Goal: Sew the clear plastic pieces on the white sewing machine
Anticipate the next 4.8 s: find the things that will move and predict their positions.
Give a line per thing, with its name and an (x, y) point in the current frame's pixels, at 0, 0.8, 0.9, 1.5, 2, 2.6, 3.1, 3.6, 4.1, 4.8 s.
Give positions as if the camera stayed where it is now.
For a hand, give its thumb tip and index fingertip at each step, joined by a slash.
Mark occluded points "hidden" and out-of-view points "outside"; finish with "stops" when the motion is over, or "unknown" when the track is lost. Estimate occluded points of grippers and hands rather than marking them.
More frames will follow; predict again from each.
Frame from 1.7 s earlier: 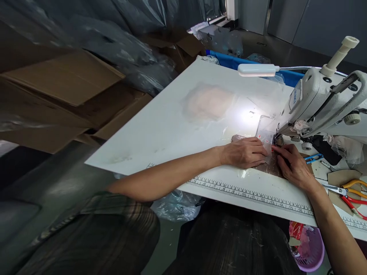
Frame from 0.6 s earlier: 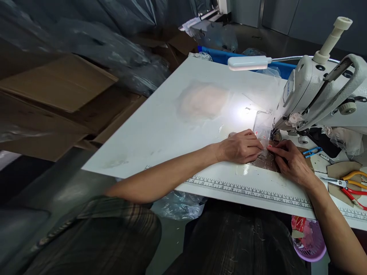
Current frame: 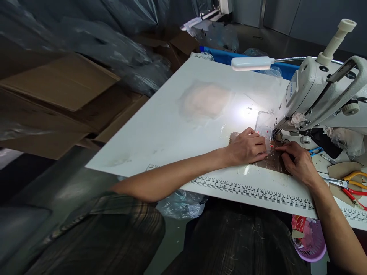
clear plastic piece: (268, 145) (264, 143) (263, 144) (264, 149) (265, 150) (265, 149) (265, 152) (265, 152) (263, 150) (267, 147)
left hand: (267, 152)/(262, 152) (264, 143)/(260, 148) (265, 144)/(261, 148) (264, 155)/(259, 157) (263, 157)/(262, 158) (265, 158)/(260, 158) (266, 149)/(267, 147) (265, 153)/(265, 148) (263, 153)/(264, 145) (264, 150)/(264, 153)
right hand: (284, 152)/(273, 150) (285, 172)/(280, 176) (283, 153)/(274, 152) (276, 153)/(265, 147) (277, 154)/(265, 149) (278, 158)/(266, 152) (275, 162)/(263, 158) (279, 157)/(267, 150) (277, 160)/(266, 155) (282, 157)/(270, 155)

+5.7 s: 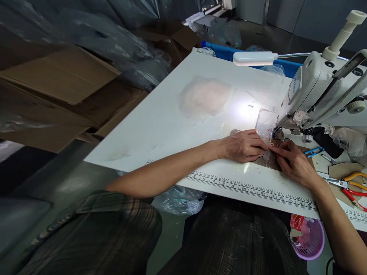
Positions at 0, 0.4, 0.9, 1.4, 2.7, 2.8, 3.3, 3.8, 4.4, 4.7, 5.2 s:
clear plastic piece: (266, 150) (266, 149) (265, 149) (264, 148) (268, 137) (268, 137) (267, 138) (268, 139) (269, 136) stops
left hand: (262, 153)/(263, 157) (262, 153)/(262, 156) (264, 158)/(264, 146) (263, 152)/(261, 148) (268, 141)/(270, 136) (268, 141)/(269, 137) (266, 140)/(267, 136) (262, 150)/(266, 152) (260, 151)/(263, 152) (259, 152)/(263, 152) (262, 152)/(266, 144)
right hand: (279, 155)/(266, 146) (279, 156)/(266, 148) (275, 161)/(265, 154) (277, 161)/(264, 154) (276, 154)/(267, 145) (277, 153)/(267, 145) (278, 153)/(268, 145) (279, 151)/(268, 145) (278, 152)/(269, 145) (277, 151)/(269, 143) (276, 149)/(271, 140)

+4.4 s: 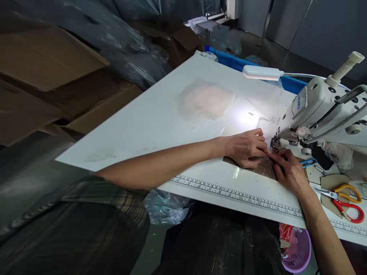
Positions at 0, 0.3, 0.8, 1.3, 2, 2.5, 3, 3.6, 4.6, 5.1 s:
clear plastic piece: (267, 146) (267, 145) (268, 143) (268, 142) (267, 137) (262, 127) (279, 102) hidden hidden hidden
clear plastic piece: hidden hidden hidden hidden hidden hidden hidden hidden (236, 151) (248, 160)
left hand: (258, 160)/(260, 161) (257, 161)/(261, 160) (260, 161)/(264, 153) (262, 160)/(263, 148) (264, 152)/(267, 142) (264, 140)/(267, 128) (283, 101)/(275, 107) (242, 90)/(244, 81) (238, 136)/(233, 141) (247, 147)/(246, 145)
right hand: (276, 162)/(266, 154) (275, 161)/(267, 152) (274, 158)/(268, 150) (275, 157)/(269, 149) (284, 159)/(283, 152) (278, 164)/(276, 148) (276, 163)/(274, 151) (278, 163)/(274, 154) stops

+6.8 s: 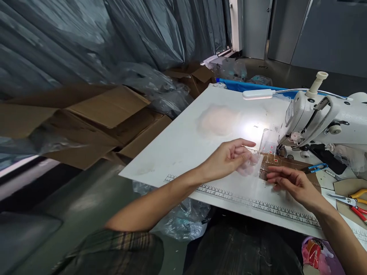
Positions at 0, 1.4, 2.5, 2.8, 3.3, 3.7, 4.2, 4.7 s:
clear plastic piece: (250, 163) (246, 163) (176, 138) (169, 158) (188, 151) stops
clear plastic piece: hidden hidden hidden hidden (221, 122) (194, 139) (175, 152) (262, 168)
left hand: (255, 155)/(256, 147) (230, 152)/(234, 159) (189, 131)/(189, 137) (188, 148)/(189, 150) (222, 124)/(219, 127) (192, 135)/(186, 139) (171, 140)/(170, 145) (258, 169)/(257, 173)
right hand: (275, 176)/(265, 170) (278, 167)/(273, 166) (277, 168)/(273, 166) (276, 167)/(273, 166) (277, 167)/(273, 166) (275, 171)/(272, 167) (277, 169)/(274, 166) (282, 157)/(275, 168)

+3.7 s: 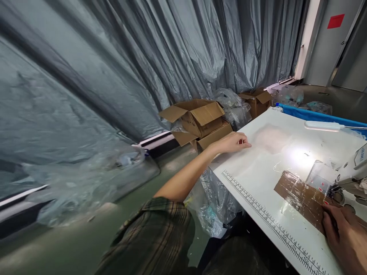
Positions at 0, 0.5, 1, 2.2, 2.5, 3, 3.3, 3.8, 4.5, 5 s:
clear plastic piece: (251, 149) (235, 155) (310, 202) (309, 200) (314, 201) (303, 194) (304, 190) (318, 196) (318, 199) (319, 201)
left hand: (251, 145)/(245, 147) (236, 145)/(233, 148) (306, 201)/(303, 205) (320, 188)/(315, 181) (321, 202)/(328, 203) (322, 176)/(313, 176) (330, 177)/(329, 180) (314, 192)/(317, 195) (319, 205)/(315, 206) (316, 198)/(314, 202)
right hand: (323, 214)/(319, 208) (328, 213)/(323, 208) (339, 201)/(323, 210) (328, 205)/(328, 204) (322, 207)/(316, 204) (318, 212)/(311, 204) (320, 210)/(312, 199) (350, 207)/(337, 199) (332, 209)/(318, 193) (332, 211)/(319, 193)

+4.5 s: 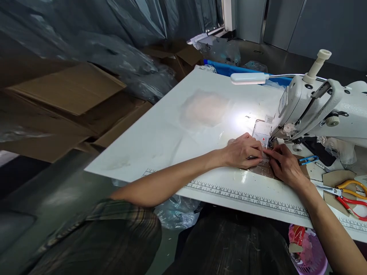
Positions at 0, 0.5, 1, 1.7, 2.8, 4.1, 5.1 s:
left hand: (262, 159)/(260, 161) (259, 154)/(259, 158) (261, 159)/(258, 162) (262, 159)/(260, 162) (260, 159)/(258, 163) (265, 148)/(263, 145) (263, 150)/(262, 145)
right hand: (272, 158)/(261, 149) (272, 158)/(262, 149) (272, 159)/(262, 154) (272, 160)/(262, 155) (271, 165)/(261, 161) (272, 161)/(262, 154) (269, 161)/(264, 154)

